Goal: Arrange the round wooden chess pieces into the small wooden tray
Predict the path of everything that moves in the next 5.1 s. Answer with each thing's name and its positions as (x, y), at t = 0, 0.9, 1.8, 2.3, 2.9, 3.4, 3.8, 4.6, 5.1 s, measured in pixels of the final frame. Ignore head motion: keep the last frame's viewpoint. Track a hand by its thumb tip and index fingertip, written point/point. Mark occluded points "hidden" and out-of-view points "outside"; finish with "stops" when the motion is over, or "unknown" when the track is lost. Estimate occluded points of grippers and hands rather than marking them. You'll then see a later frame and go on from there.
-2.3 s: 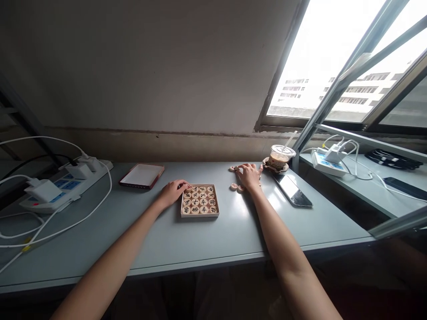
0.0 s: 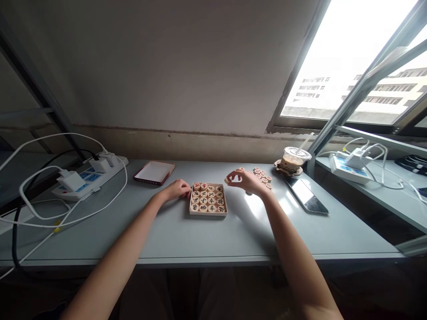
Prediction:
round wooden chess piece: (227, 180) (211, 182) stops
round wooden chess piece: (258, 190) (258, 190) (258, 190) (258, 190) (258, 190) (258, 190) (223, 178) (197, 189) (197, 189)

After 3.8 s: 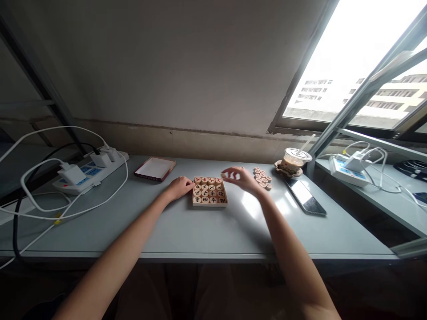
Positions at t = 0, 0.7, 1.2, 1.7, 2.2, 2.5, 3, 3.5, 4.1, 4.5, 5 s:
round wooden chess piece: (223, 176) (197, 187) stops
round wooden chess piece: hidden hidden (244, 176) (203, 183) stops
round wooden chess piece: (242, 169) (242, 169) (242, 169) (242, 169) (242, 169) (241, 170) (220, 179) (212, 184) stops
round wooden chess piece: hidden hidden hidden hidden hidden hidden hidden hidden (258, 183) (226, 179) (219, 187)
right hand: (223, 178)/(222, 177) (249, 175)/(248, 172) (242, 175)/(242, 176) (205, 188)/(205, 184) (212, 181)/(213, 183) (236, 174)/(237, 168) (221, 183)/(220, 178) (212, 188)/(208, 180) (259, 179)/(258, 178) (228, 181)/(225, 179) (220, 187)/(221, 187)

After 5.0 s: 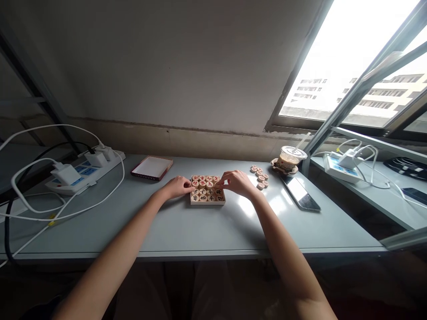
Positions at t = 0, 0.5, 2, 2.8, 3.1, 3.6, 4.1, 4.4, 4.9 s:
round wooden chess piece: (261, 186) (261, 186) (261, 186) (261, 186) (261, 186) (261, 186) (261, 186) (259, 182) (195, 188)
left hand: (195, 189)/(184, 192) (195, 189)/(184, 191) (195, 183)/(184, 190) (188, 172)/(186, 180) (190, 172)/(187, 181) (189, 172)/(186, 181) (190, 172)/(187, 182) (189, 173)/(186, 182) (193, 178)/(188, 189)
right hand: (218, 185)/(218, 185) (217, 185)/(219, 186) (308, 204)/(294, 198) (290, 199)/(282, 199) (294, 197)/(286, 195) (292, 198)/(285, 195) (274, 191)/(268, 186) (256, 184)/(258, 185) (196, 189)/(193, 188)

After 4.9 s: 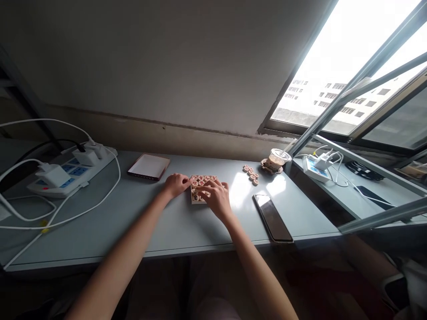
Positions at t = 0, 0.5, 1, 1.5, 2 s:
round wooden chess piece: (256, 182) (256, 182) (256, 183) (237, 185) (203, 191)
left hand: (194, 179)/(188, 189) (198, 186)/(186, 194) (199, 189)/(185, 191) (199, 193)/(185, 193) (196, 186)/(187, 194)
right hand: (198, 191)/(195, 189) (203, 191)/(197, 189) (258, 186)/(259, 184) (237, 185)/(240, 187) (206, 191)/(204, 189)

